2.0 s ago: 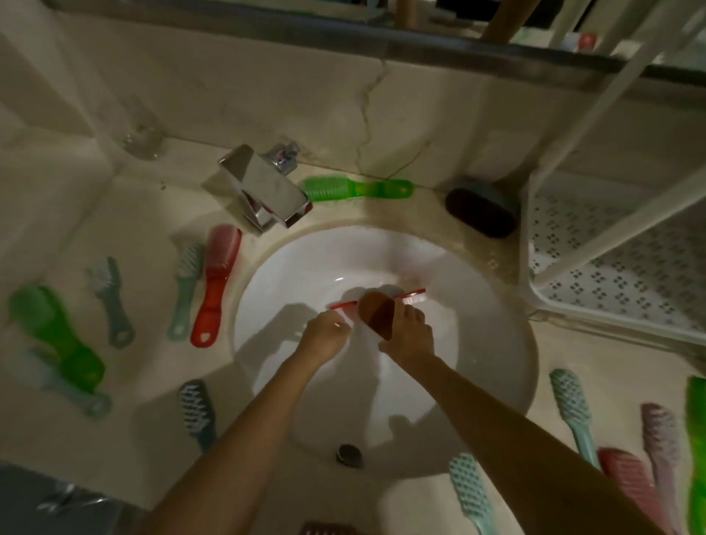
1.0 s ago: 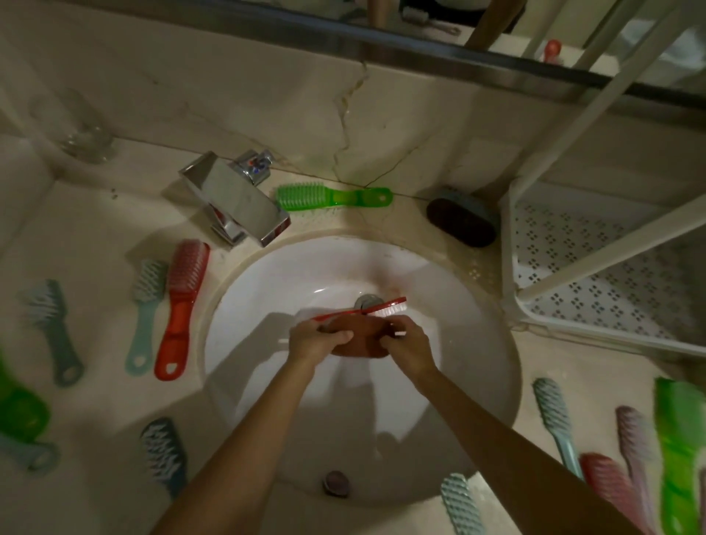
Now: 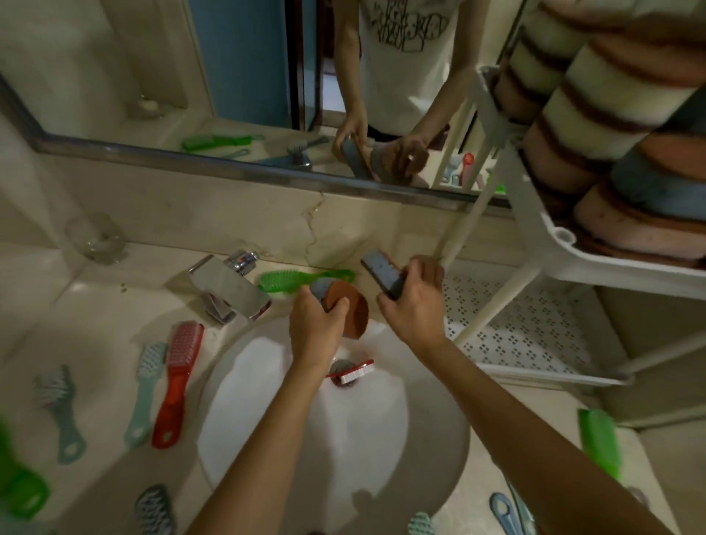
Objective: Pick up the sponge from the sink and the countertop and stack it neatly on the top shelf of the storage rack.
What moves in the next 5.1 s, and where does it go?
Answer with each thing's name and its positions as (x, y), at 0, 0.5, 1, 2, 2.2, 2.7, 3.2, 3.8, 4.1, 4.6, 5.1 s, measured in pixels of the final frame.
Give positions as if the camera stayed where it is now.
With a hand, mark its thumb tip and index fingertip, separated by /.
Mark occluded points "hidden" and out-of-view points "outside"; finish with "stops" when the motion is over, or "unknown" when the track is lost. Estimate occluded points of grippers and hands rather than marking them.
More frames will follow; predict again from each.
blue sponge with brown top: (342, 306) (400, 84) outside outside outside outside (702, 137) outside (701, 140) stops
blue sponge with brown top: (384, 272) (531, 84) outside outside outside outside outside outside outside outside outside
left hand: (340, 295)/(319, 290) (470, 69)/(410, 53) outside outside/(684, 45) outside/(681, 56) outside outside/(688, 93) outside/(661, 81) outside outside outside
right hand: (384, 296)/(404, 278) (484, 160)/(591, 54) outside outside outside outside outside outside outside outside outside

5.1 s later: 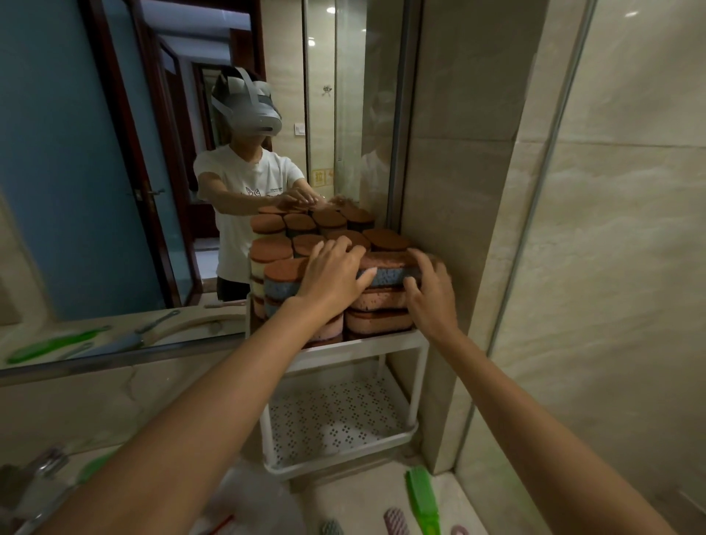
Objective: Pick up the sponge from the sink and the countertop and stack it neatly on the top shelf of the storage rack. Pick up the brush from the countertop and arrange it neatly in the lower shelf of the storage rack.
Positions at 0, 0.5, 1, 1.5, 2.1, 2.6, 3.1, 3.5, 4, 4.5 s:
red scrub brush: hidden outside outside outside outside (330, 471) (301, 428) (294, 416) (286, 410) (283, 417)
bright green scrub brush: (424, 505) (424, 505) (424, 505) (424, 505) (426, 522) (386, 460) (363, 436) (353, 425) (343, 412) (309, 417)
left hand: (375, 262)/(364, 241) (303, 464)/(306, 456) outside outside (332, 534)/(323, 525) (342, 460)/(329, 438) (312, 412)/(294, 396) (294, 424)/(285, 394) (294, 419)/(279, 386) (293, 438)/(277, 423)
right hand: (410, 275)/(410, 248) (346, 490)/(344, 465) outside outside outside (384, 485)/(395, 489) (362, 452)/(373, 455) (354, 440)/(367, 442) (340, 425)/(355, 426) (321, 416)/(321, 418)

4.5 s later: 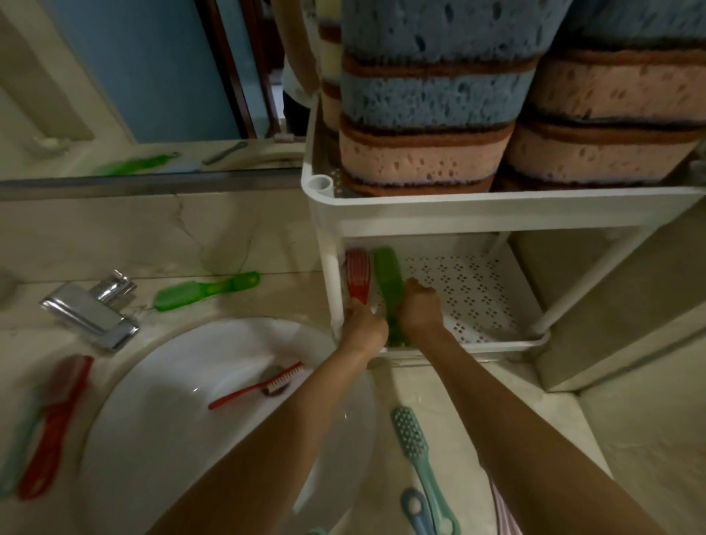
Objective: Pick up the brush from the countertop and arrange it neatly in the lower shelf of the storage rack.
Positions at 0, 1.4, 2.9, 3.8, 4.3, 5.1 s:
red scrub brush: (55, 425) (59, 413) (50, 320) (196, 398) (431, 359) (414, 298)
bright green scrub brush: (206, 290) (206, 290) (206, 298) (279, 432) (491, 402) (477, 334)
left hand: (370, 316)/(350, 293) outside (17, 317)/(21, 317) (147, 429)/(151, 430) (425, 358)/(425, 380) (407, 280)/(403, 280)
right hand: (406, 294)/(405, 295) (59, 517)/(76, 505) (209, 291)/(216, 276) (265, 452)/(279, 455) (474, 406)/(486, 411) (463, 331)/(474, 340)

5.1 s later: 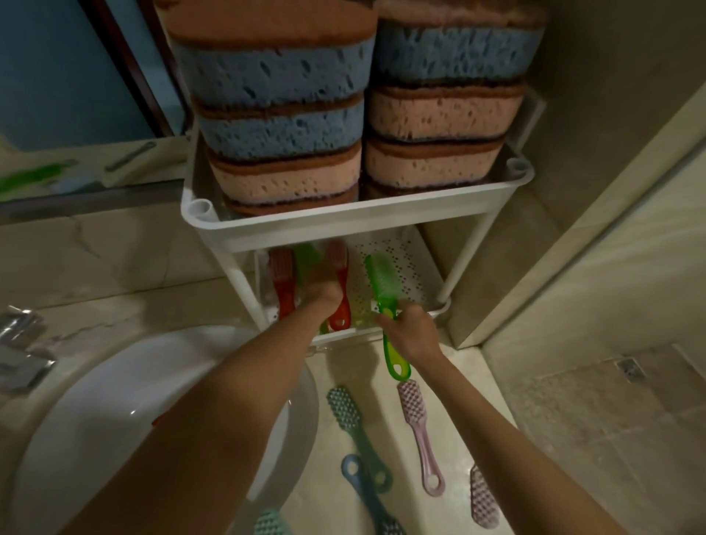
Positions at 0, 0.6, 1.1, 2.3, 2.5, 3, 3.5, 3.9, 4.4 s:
bright green scrub brush: (389, 312) (382, 290) (360, 274) (359, 281) stops
red scrub brush: (158, 419) (158, 419) (158, 419) (158, 419) (192, 393) (143, 411) outside outside outside
left hand: (326, 272)/(325, 272) (323, 280)/(323, 291) (305, 289)/(312, 291) (134, 460)/(147, 457) (127, 453)/(140, 451) (122, 434)/(125, 436) outside outside outside
right hand: (377, 312)/(389, 317) (376, 291)/(385, 292) (361, 286)/(372, 268) (209, 401)/(203, 389) (199, 398)/(193, 385) (169, 430)/(155, 428) outside outside outside

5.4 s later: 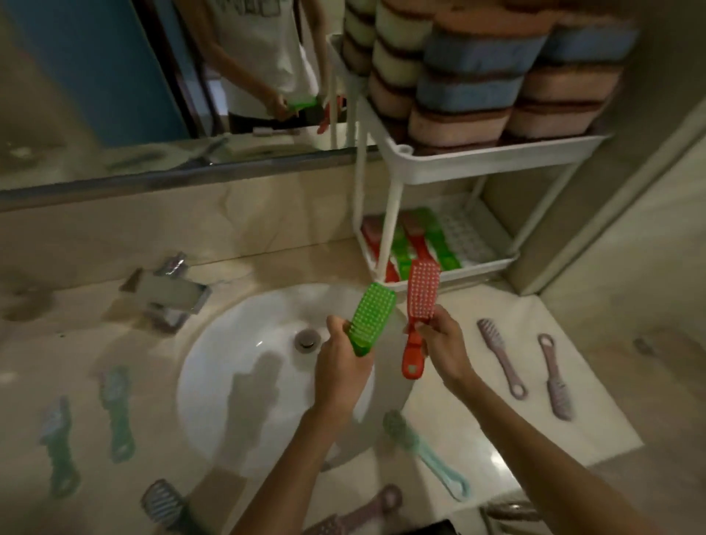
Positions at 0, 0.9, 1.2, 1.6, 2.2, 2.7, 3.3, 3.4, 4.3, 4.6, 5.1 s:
red scrub brush: (418, 318) (459, 237) (455, 239) stops
bright green scrub brush: (367, 329) (404, 261) (406, 261) (415, 248) (476, 224) (473, 228) stops
small mint green brush: (448, 357) (448, 357) (448, 357) (448, 357) (448, 357) (448, 357) (448, 357) (448, 357) (449, 353) (462, 359) (456, 289)
small mint green brush: (426, 453) (426, 453) (426, 453) (426, 453) (426, 453) (426, 453) (426, 453) (426, 453) (426, 453) (419, 459) (402, 401)
left hand: (364, 341)/(348, 330) (411, 245)/(411, 247) (406, 247)/(409, 250) (414, 239)/(409, 239) (436, 236)/(437, 236) (418, 260)/(419, 256) (420, 263)/(423, 258) (424, 264)/(427, 258) (414, 408)/(361, 397) (415, 425)/(376, 407) (386, 368)/(369, 374)
right hand: (422, 329)/(413, 317) (461, 225)/(456, 232) (460, 232)/(454, 235) (468, 237)/(461, 233) (479, 241)/(483, 242) (483, 243)/(482, 236) (485, 251)/(484, 246) (487, 244)/(485, 246) (461, 370)/(465, 365) (466, 361)/(475, 365) (473, 299)/(461, 279)

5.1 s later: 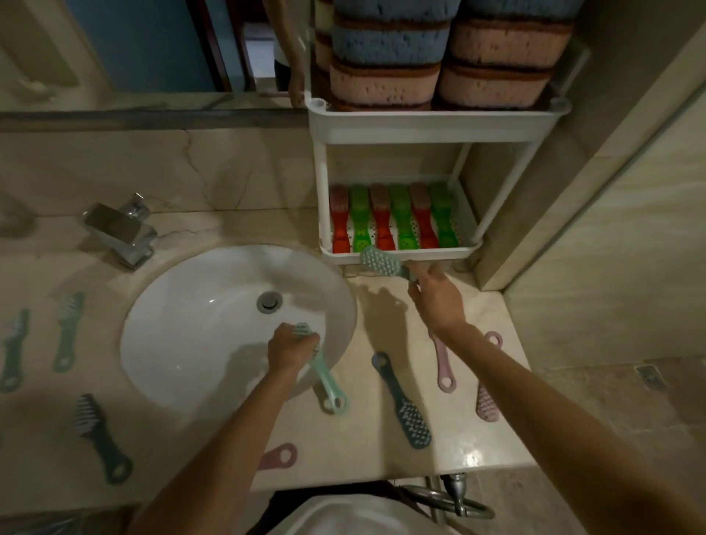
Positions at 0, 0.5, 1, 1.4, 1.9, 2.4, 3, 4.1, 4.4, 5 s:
small mint green brush: (399, 269) (370, 247) (360, 247) stops
small mint green brush: (321, 368) (317, 292) (335, 276) (363, 240) stops
small pink brush: (443, 362) (443, 362) (443, 362) (443, 362) (443, 362) (443, 362) (440, 341) (377, 209) (358, 220) (350, 219)
small blue brush: (400, 399) (400, 399) (400, 399) (400, 399) (400, 399) (400, 399) (402, 407) (329, 287) (331, 278) (334, 271)
left hand: (313, 335)/(300, 339) (295, 266)/(281, 272) (312, 257)/(298, 266) (352, 238)/(343, 244) (316, 259)/(322, 257) (328, 264)/(335, 263) (386, 387)/(409, 380) (333, 288)/(328, 294) (332, 280)/(327, 284) (337, 275)/(342, 278)
right hand: (412, 281)/(407, 260) (383, 240)/(372, 236) (381, 243)/(369, 243) (383, 240)/(371, 231) (369, 237)/(357, 226) (388, 237)/(368, 222) (444, 358)/(446, 358) (391, 218)/(388, 206) (372, 221)/(369, 213) (370, 224)/(363, 223)

